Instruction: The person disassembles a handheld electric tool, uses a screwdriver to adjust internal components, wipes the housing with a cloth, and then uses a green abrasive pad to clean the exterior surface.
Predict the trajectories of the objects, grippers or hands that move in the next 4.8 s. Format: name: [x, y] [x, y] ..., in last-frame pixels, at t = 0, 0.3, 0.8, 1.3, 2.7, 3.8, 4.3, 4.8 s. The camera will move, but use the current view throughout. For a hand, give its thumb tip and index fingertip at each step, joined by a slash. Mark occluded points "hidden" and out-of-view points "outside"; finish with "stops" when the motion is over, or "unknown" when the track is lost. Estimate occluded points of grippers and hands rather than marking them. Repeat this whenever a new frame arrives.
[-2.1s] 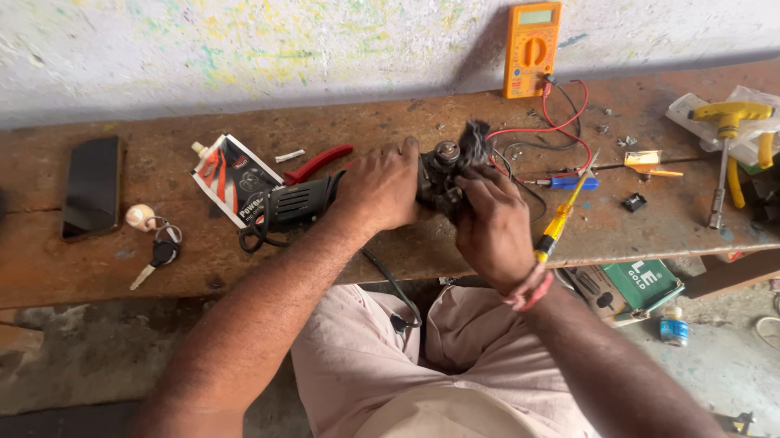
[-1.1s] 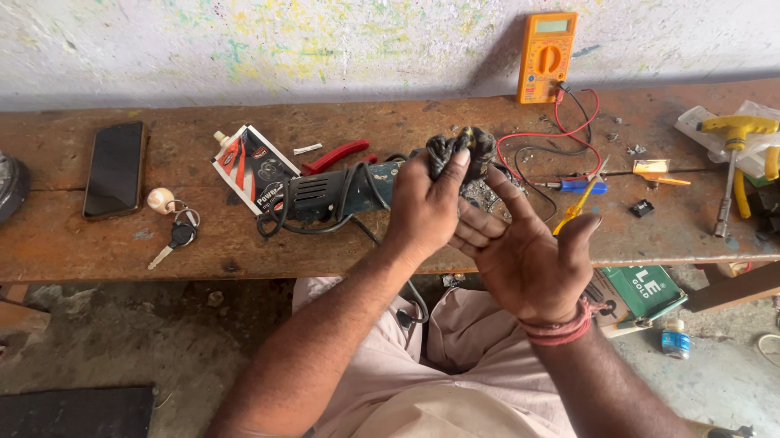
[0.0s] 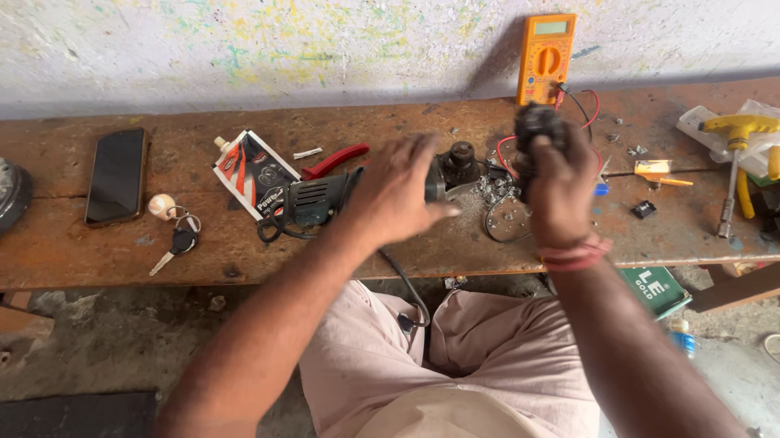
dark dirty rag: [539, 134] [463, 165] [466, 197] [442, 151] [434, 158] [445, 153] [452, 134] [457, 155]
left hand: [463, 214]/[438, 127] [443, 213]/[416, 155] [431, 200]/[413, 156] [442, 216]/[409, 158] [443, 219]/[407, 158] stops
right hand: [541, 135]/[534, 126] [474, 159]/[478, 169] [450, 207]/[454, 200] [440, 179]/[441, 154] [432, 154]/[443, 155] [453, 174]/[442, 160] [441, 118]/[451, 111] [458, 149]/[457, 138]

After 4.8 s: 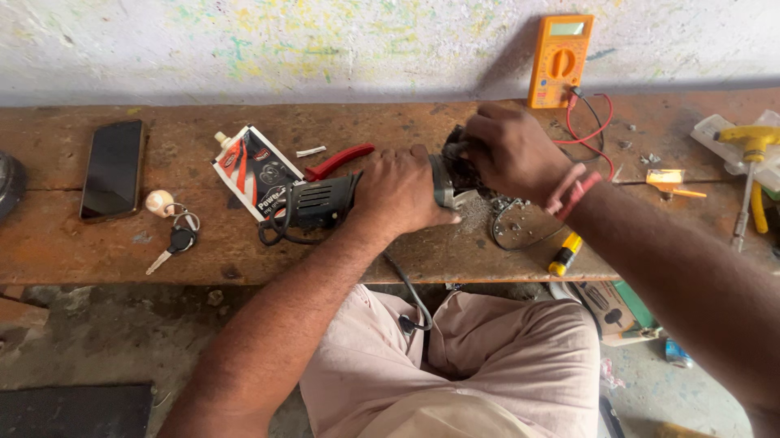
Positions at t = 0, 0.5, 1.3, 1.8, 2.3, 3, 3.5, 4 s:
dark green angle grinder: [369, 193] [363, 195] [369, 194] [370, 196] [372, 201] [357, 168] stops
dark dirty rag: [463, 158] [548, 98] [478, 173] [454, 154] [472, 247] [669, 192] [607, 160] [607, 160]
left hand: [451, 223]/[409, 163] [467, 205]/[437, 131] [452, 184]/[453, 163] [444, 186]/[444, 161] [441, 233]/[416, 152] [426, 189]/[394, 118] [423, 190]/[394, 122] [420, 188]/[394, 120]
right hand: [469, 156]/[469, 145] [552, 56]/[548, 61] [483, 152]/[486, 150] [467, 153]/[474, 142] [487, 224]/[488, 233] [672, 190]/[676, 186] [756, 139]/outside [698, 118]/[770, 91]

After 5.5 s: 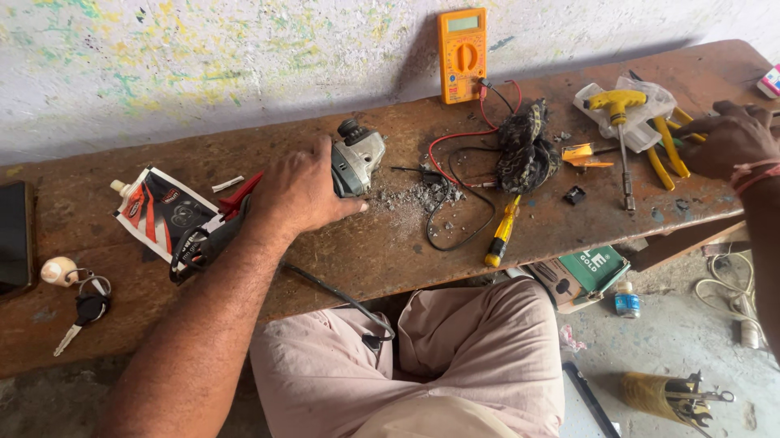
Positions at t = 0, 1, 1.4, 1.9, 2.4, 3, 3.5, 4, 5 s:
green-backed sandpaper strip: hidden [642, 57] [390, 199] [413, 190] [375, 142] [389, 134] [384, 151] stops
left hand: [361, 211]/[320, 135] [371, 208]/[323, 128] [387, 192]/[387, 176] [369, 205]/[337, 127] [366, 200]/[332, 140] [368, 203]/[333, 144] [369, 206]/[332, 145] [367, 207]/[332, 151] [369, 205]/[333, 142]
right hand: [677, 145]/[681, 135] [664, 86]/[656, 86] [421, 211]/[413, 218] [416, 181]/[414, 172] [374, 143]/[392, 144] [381, 134]/[400, 141] stops

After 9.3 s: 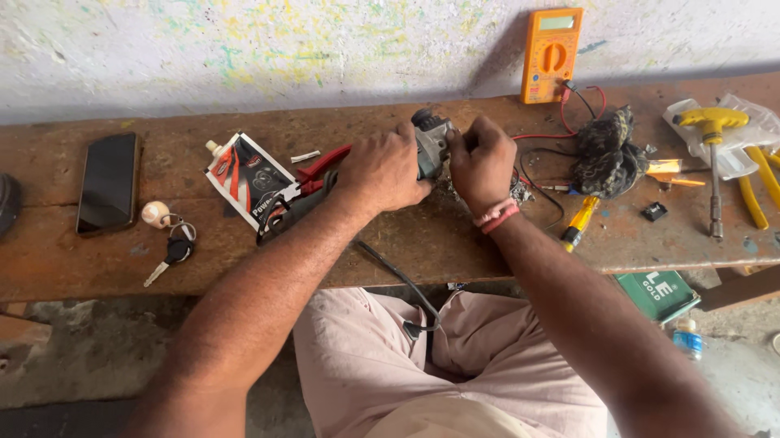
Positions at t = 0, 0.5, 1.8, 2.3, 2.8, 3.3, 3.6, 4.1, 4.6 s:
green-backed sandpaper strip: hidden hidden hidden [496, 118] [458, 130] [463, 177] [461, 181] [460, 173] [460, 167]
right hand: [447, 118]/[467, 132] [448, 117]/[466, 133] [445, 116]/[461, 130] [504, 95]/[508, 96] [454, 126]/[466, 132] stops

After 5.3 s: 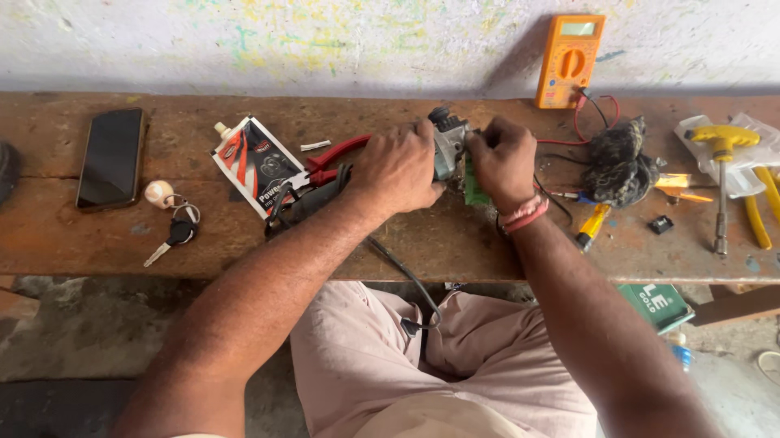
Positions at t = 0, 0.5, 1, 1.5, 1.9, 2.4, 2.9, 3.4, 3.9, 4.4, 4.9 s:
green-backed sandpaper strip: [473, 180] [475, 172] [521, 135] [468, 132] [464, 130] [463, 128] [465, 122] [470, 176] [471, 141] [463, 183] [459, 186]
right hand: [473, 123]/[486, 131] [474, 124]/[488, 134] [530, 102]/[526, 117] [468, 126]/[482, 128] [462, 123]/[479, 127] [464, 121]/[482, 128] [465, 122]/[481, 128] [468, 120]/[484, 128] [471, 122]/[487, 133] stops

